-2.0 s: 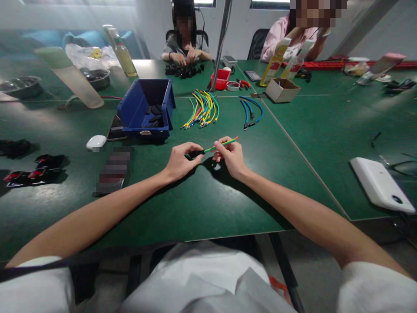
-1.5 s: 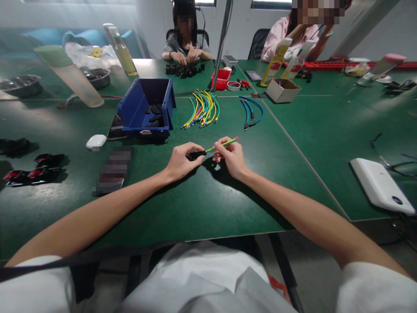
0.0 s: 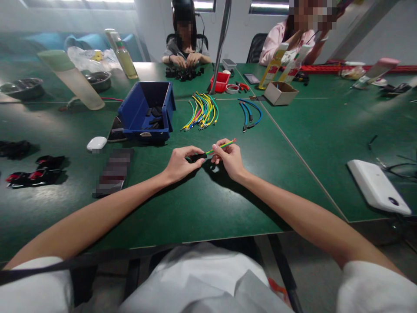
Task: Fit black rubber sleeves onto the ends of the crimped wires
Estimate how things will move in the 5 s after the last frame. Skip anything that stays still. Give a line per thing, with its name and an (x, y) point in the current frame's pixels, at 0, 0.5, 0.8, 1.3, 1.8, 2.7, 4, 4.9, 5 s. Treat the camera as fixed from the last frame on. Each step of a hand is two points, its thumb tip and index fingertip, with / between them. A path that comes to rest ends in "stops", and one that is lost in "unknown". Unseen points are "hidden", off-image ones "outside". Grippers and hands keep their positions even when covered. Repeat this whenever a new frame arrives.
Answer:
left hand: (205, 161)/(204, 156) (196, 164)/(207, 153) (194, 164)/(207, 154) (194, 163)/(208, 154) (194, 163)/(209, 154) (195, 163)/(209, 154) (200, 162)/(209, 153) (207, 160)/(210, 157) (207, 160)/(210, 157)

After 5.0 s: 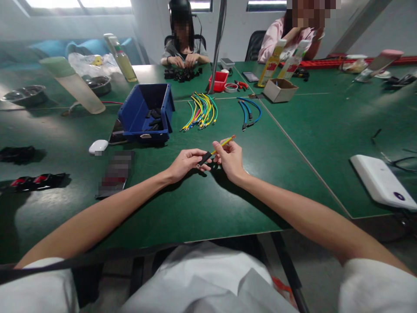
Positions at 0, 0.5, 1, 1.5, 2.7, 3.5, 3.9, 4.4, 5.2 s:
short yellow-green wire with red terminal: (222, 145) (221, 145) (221, 146) (221, 146) (224, 151) (220, 145) (221, 143) (221, 141) (217, 135)
black rubber sleeve: (205, 158) (204, 159) (204, 158) (205, 157) (205, 157) (202, 152) (204, 150) (206, 149) (208, 152)
left hand: (206, 159)/(209, 157) (204, 160)/(209, 157) (203, 160)/(208, 157) (208, 163)/(209, 158) (200, 164)/(207, 156) (204, 160)/(200, 151) (202, 154)/(202, 151) (204, 154)/(203, 153) (207, 162)/(205, 163)
right hand: (214, 142)/(218, 146) (213, 142)/(218, 146) (213, 142)/(218, 146) (213, 142)/(219, 147) (206, 151)/(210, 153) (207, 149)/(219, 145) (210, 146)/(219, 141) (211, 145)/(220, 139) (210, 144)/(218, 134)

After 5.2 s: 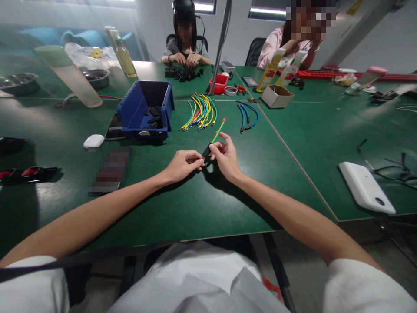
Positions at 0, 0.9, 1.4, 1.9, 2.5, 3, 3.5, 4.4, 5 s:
short yellow-green wire with red terminal: (216, 136) (222, 125) (229, 96) (244, 95) (254, 104) (253, 108) stops
black rubber sleeve: (207, 152) (216, 145) (229, 115) (245, 119) (253, 122) hidden hidden hidden hidden
left hand: (206, 163)/(204, 164) (202, 170)/(202, 171) (203, 170)/(202, 171) (203, 170)/(203, 171) (203, 169)/(203, 170) (203, 169)/(203, 170) (203, 170)/(203, 171) (203, 169)/(203, 170) (190, 140)/(189, 143)
right hand: (209, 145)/(217, 135) (217, 138)/(220, 125) (230, 110)/(228, 96) (248, 105)/(247, 93) (255, 115)/(256, 106) (253, 116)/(254, 112) (253, 118)/(252, 115) stops

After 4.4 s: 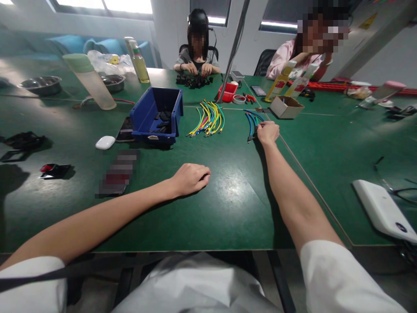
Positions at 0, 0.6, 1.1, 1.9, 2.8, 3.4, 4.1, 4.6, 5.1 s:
left hand: (208, 177)/(208, 178) (197, 147)/(196, 150) (167, 128)/(167, 129) (166, 130)/(163, 137) (165, 124)/(165, 127) (165, 127)/(168, 126) (166, 129)/(168, 126) stops
right hand: (260, 126)/(260, 125) (260, 126)/(260, 126) (260, 126)/(261, 126) (263, 123)/(263, 124) (226, 117)/(226, 120) (219, 130)/(219, 130) (222, 130)/(226, 129) (222, 129)/(227, 129) (217, 131)/(223, 127)

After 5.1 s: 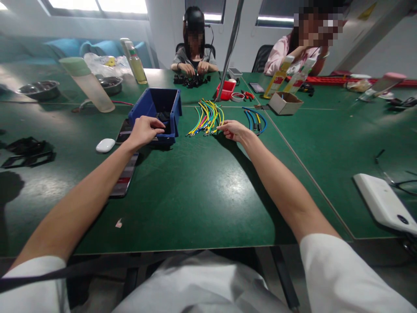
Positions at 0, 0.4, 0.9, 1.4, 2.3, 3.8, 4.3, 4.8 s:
long green wire with yellow terminal: (222, 114) (221, 113) (225, 111) (237, 111) (244, 125) (255, 135) stops
left hand: (166, 130)/(166, 128) (166, 131)/(166, 129) (166, 131)/(166, 129) (166, 131)/(167, 129) (166, 130)/(166, 127) (206, 165)/(207, 159) (208, 165)/(206, 160) (210, 166)/(207, 163)
right hand: (217, 129)/(222, 126) (216, 122)/(222, 124) (218, 120)/(223, 125) (223, 127)/(224, 129) (223, 151)/(227, 150) (224, 152)/(229, 152) (223, 154)/(228, 154) (221, 156)/(226, 156)

